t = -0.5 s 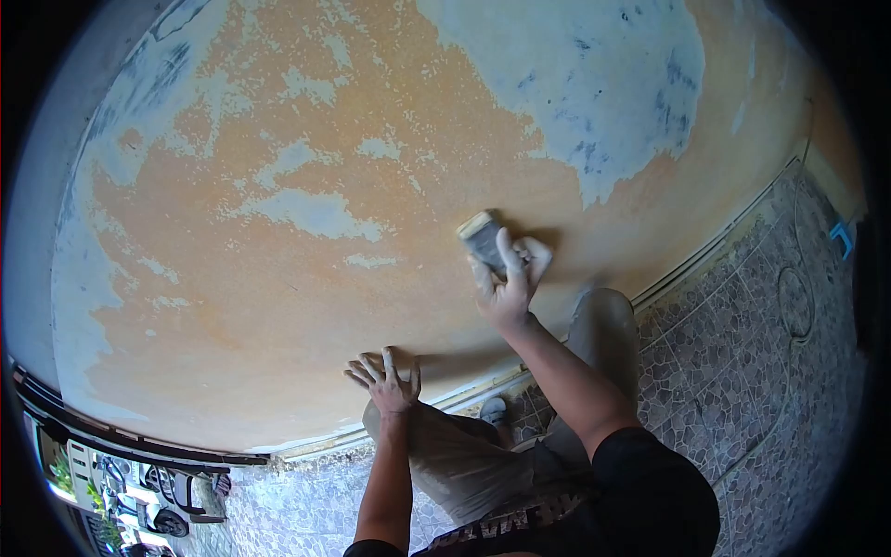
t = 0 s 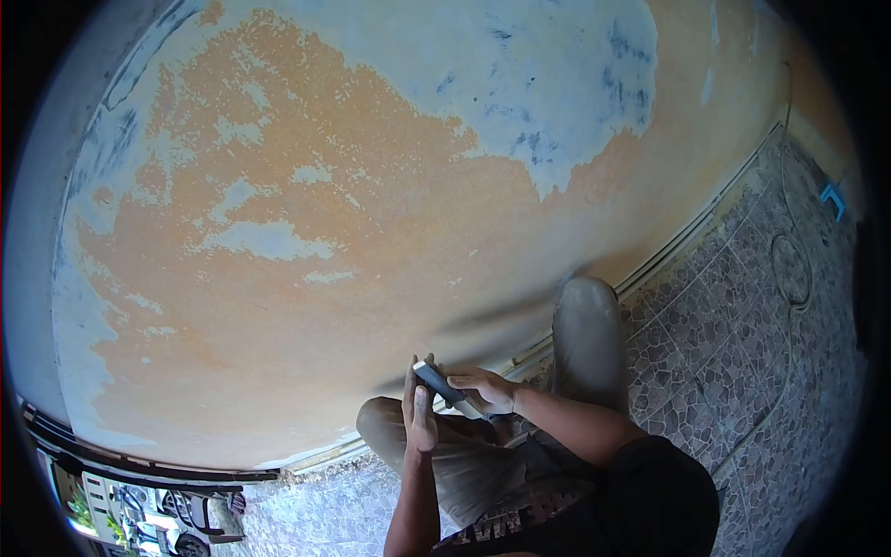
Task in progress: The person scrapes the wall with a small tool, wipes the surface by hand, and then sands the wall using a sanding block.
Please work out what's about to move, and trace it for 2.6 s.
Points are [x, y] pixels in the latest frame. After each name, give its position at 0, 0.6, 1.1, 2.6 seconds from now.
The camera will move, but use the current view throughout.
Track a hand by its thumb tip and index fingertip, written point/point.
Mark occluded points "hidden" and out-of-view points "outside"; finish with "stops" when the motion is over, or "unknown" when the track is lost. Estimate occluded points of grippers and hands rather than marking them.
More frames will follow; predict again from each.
sanding block wrapped in dark sandpaper: [444, 387] [463, 357] [293, 225] [227, 217]
left hand: [423, 387]/[413, 357] [439, 354]/[452, 336] [312, 211]/[276, 200] [255, 198]/[204, 195]
right hand: [450, 374]/[433, 382] [476, 343]/[453, 360] [475, 332]/[479, 311] [472, 274]/[497, 231]

